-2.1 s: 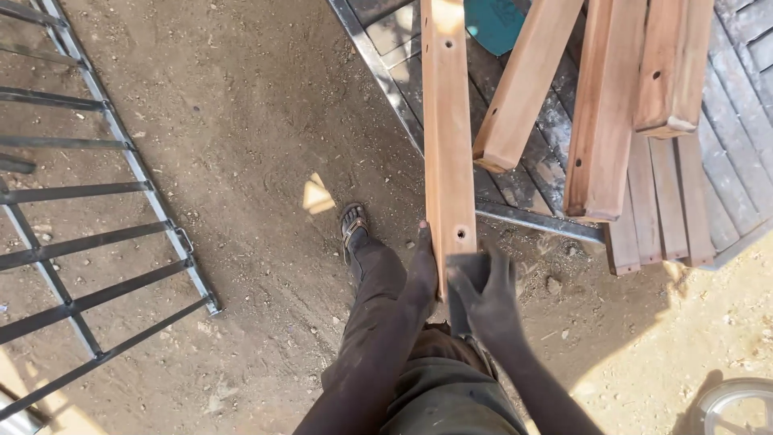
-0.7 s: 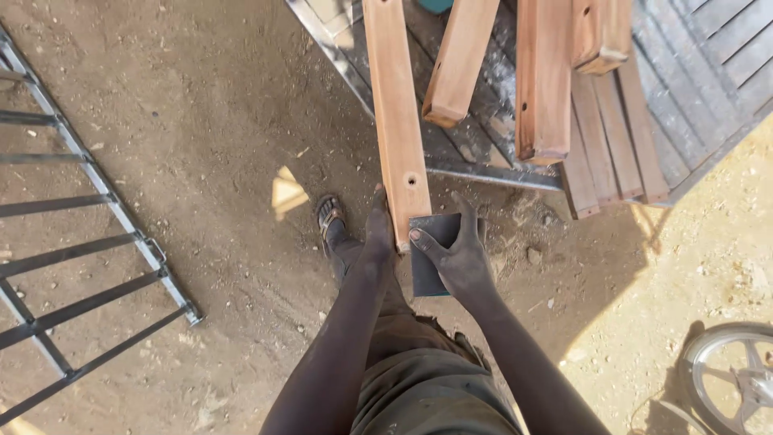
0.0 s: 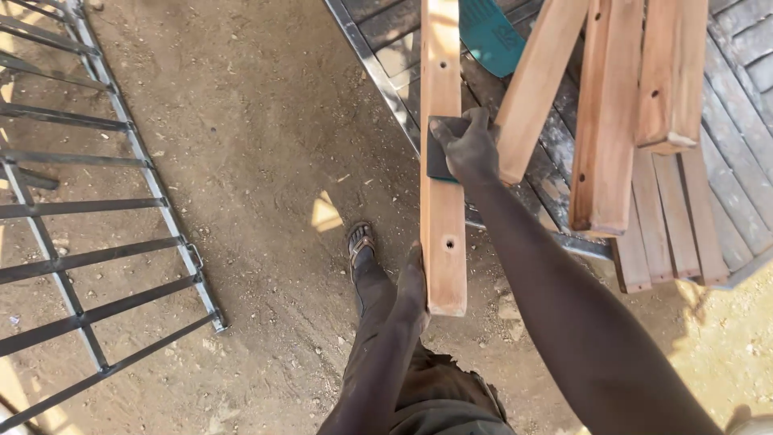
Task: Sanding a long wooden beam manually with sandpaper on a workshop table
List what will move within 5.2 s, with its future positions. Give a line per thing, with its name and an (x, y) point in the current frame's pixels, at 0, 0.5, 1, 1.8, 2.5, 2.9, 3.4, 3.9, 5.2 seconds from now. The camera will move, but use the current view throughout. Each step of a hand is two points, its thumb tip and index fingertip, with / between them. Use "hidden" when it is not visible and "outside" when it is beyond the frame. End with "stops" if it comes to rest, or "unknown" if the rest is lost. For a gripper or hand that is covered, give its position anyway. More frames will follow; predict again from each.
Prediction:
folded dark sandpaper piece: (446, 147) (444, 116) (440, 133) (439, 125) outside outside outside outside (442, 27)
long curved wooden beam: (442, 103) (443, 80) (437, 84) (440, 80) outside stops
left hand: (422, 237)/(442, 238) (413, 235)/(445, 244) (426, 143)/(450, 170) (425, 144)/(446, 169) (408, 27)/(411, 8) (403, 4)/outside outside outside outside
right hand: (435, 129)/(466, 121) (430, 94)/(464, 93) (427, 106)/(462, 105) (421, 83)/(457, 65) outside outside outside outside outside

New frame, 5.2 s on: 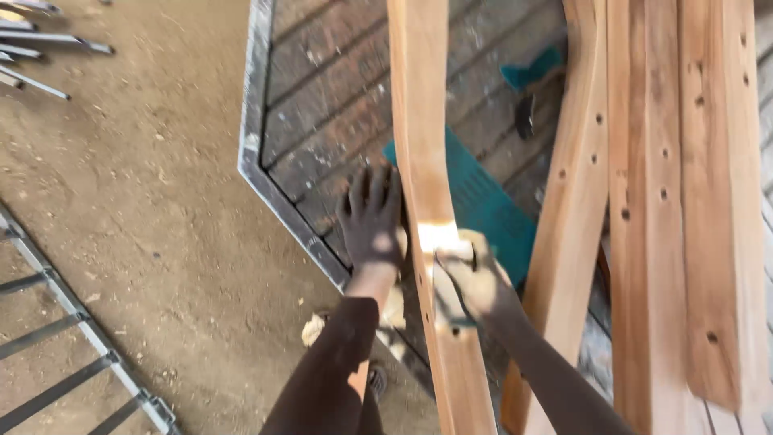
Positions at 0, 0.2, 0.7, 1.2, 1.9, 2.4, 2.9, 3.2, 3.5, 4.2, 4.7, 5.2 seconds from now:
folded dark sandpaper piece: (452, 288) (424, 76) (438, 197) (463, 351) (439, 207) (440, 219) (449, 252) (415, 110) (433, 214) (402, 14) outside outside
long curved wooden beam: (432, 217) (432, 217) (432, 217) (432, 217) (432, 217) (432, 217) (432, 217) (432, 217) (432, 217) (402, 16) (404, 64) (403, 68)
left hand: (389, 206)/(397, 164) (394, 204)/(395, 163) (396, 201)/(394, 161) (399, 201)/(393, 159) (404, 200)/(395, 161) (402, 185)/(391, 153) (406, 183)/(397, 146) (405, 197)/(398, 163) (374, 100)/(381, 97) outside outside outside
right hand: (443, 238)/(455, 225) (415, 45)/(449, 23) (434, 168)/(444, 147) (448, 304)/(467, 269) (415, 173)/(443, 150) (409, 190)/(442, 172) (424, 220)/(448, 196) (403, 78)/(439, 60) (422, 172)/(455, 150) outside outside outside

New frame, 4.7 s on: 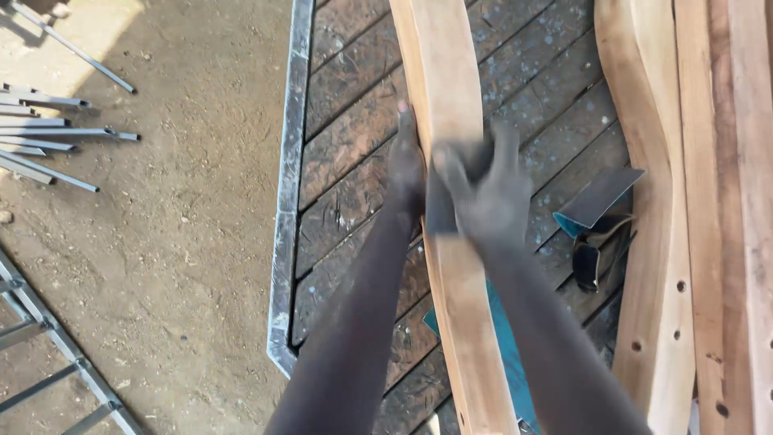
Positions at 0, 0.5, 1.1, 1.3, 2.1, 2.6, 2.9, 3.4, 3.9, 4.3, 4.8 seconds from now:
folded dark sandpaper piece: (452, 187) (442, 195) (445, 195) (457, 211) (445, 149) (441, 165) (452, 226) (450, 181) (438, 79) (446, 309) (421, 51)
long curved wooden beam: (457, 248) (457, 253) (464, 258) (468, 264) (468, 241) (463, 241) (459, 168) (460, 245) (472, 226) (455, 189) (455, 197)
left hand: (417, 107)/(453, 123) (419, 106)/(462, 136) (405, 105)/(452, 143) (407, 100)/(450, 132) (410, 115)/(456, 131) (406, 107)/(449, 133) (408, 101)/(442, 128) (404, 77)/(437, 110) (411, 141)/(453, 145) (366, 62)/(443, 67) (383, 38)/(450, 40)
right hand: (447, 174)/(491, 145) (463, 172)/(485, 149) (464, 147)/(484, 127) (469, 174)/(485, 142) (458, 98)/(493, 86) (450, 124)/(486, 103) (466, 169)/(491, 150) (459, 127)/(488, 100) (457, 30)/(480, 21) (461, 257)/(484, 234) outside

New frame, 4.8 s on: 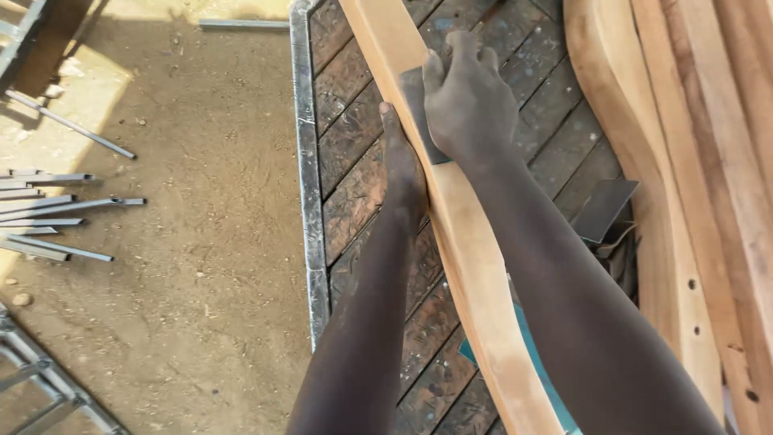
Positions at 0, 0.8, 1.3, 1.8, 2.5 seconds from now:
folded dark sandpaper piece: (419, 115) (488, 311) (470, 263) (529, 413) (502, 350)
long curved wooden beam: (465, 230) (470, 227) (457, 206) (472, 256) (478, 262)
left hand: (381, 106)/(439, 95) (387, 107)/(431, 95) (385, 111)/(429, 101) (418, 203)/(457, 182) (426, 221)/(461, 215)
right hand: (429, 66)/(450, 43) (502, 266)/(517, 235) (474, 227)/(505, 185) (521, 384)/(529, 349) (490, 315)/(523, 301)

